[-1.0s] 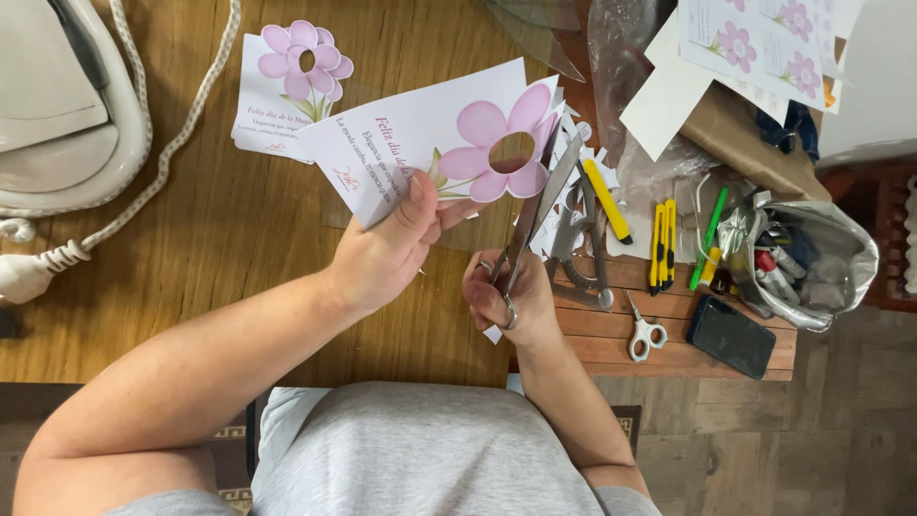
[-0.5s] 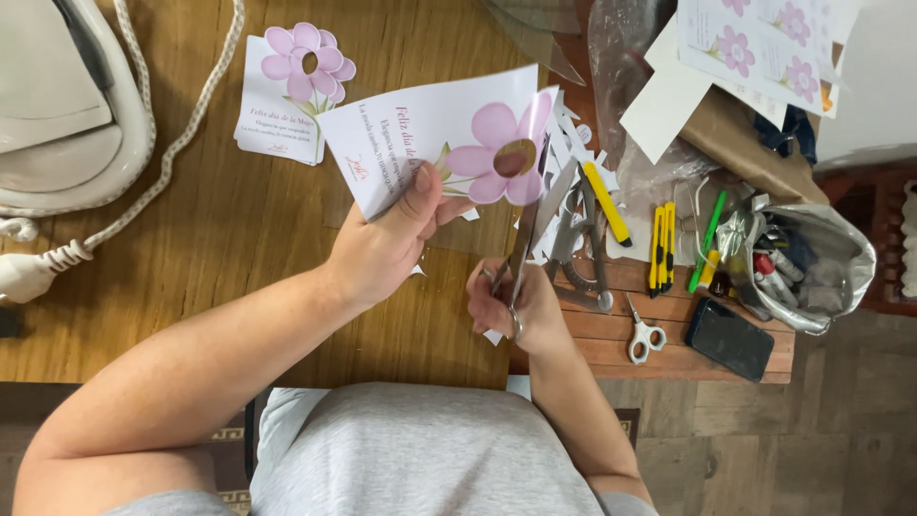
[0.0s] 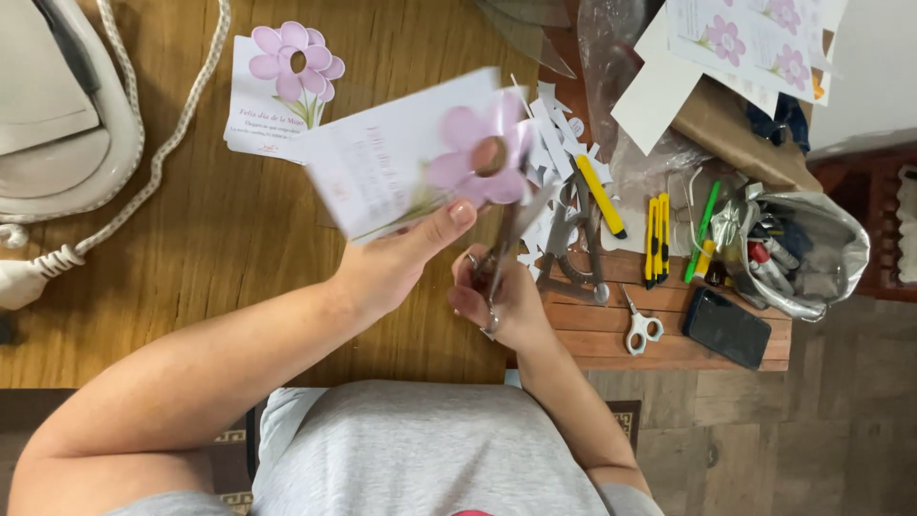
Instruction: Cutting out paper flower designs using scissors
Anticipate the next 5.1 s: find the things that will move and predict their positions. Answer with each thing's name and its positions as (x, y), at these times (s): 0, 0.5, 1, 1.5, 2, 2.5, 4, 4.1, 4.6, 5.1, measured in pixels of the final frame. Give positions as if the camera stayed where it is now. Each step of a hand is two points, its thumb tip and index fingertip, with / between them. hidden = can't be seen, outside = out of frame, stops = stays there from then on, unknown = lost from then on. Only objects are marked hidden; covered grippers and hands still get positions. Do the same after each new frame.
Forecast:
large metal scissors: (504, 247) (485, 249) (500, 241) (498, 239) (502, 240) (506, 238) (522, 237) stops
white card with pink flower: (411, 155) (369, 155) (396, 169) (400, 179) (406, 177) (412, 173) (436, 166) (436, 166) (439, 167) (448, 172)
left hand: (481, 210)/(485, 171) (434, 174)/(451, 138) (474, 194)/(479, 156) (475, 190)/(478, 154) (465, 192)/(469, 160) (480, 190)/(482, 166) (483, 186)/(484, 183) (481, 187)/(480, 185) (481, 189)/(482, 183) (484, 195)/(483, 180)
right hand: (445, 293)/(459, 297) (438, 304)/(457, 307) (443, 301)/(461, 312) (442, 293)/(460, 312) (448, 296)/(465, 313) (462, 299)/(474, 314) (493, 295)/(507, 302) (494, 296)/(508, 302) (501, 298)/(514, 302) (506, 299)/(517, 304)

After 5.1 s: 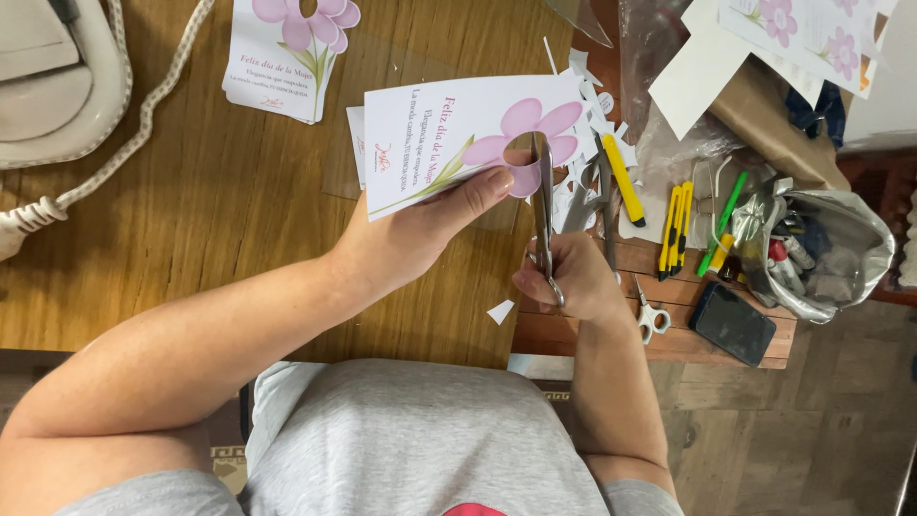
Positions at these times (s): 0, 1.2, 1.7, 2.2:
large metal scissors: (545, 215) (751, 234) (733, 187) (609, 168)
white card with pink flower: (476, 143) (517, 158) (500, 229) (493, 235)
left hand: (516, 173)/(513, 154) (565, 197)/(572, 179) (517, 265)/(526, 90) (559, 198)/(544, 202)
right hand: (518, 281)/(529, 287) (635, 205)/(622, 201) (576, 234)/(595, 225) (571, 201)/(560, 186)

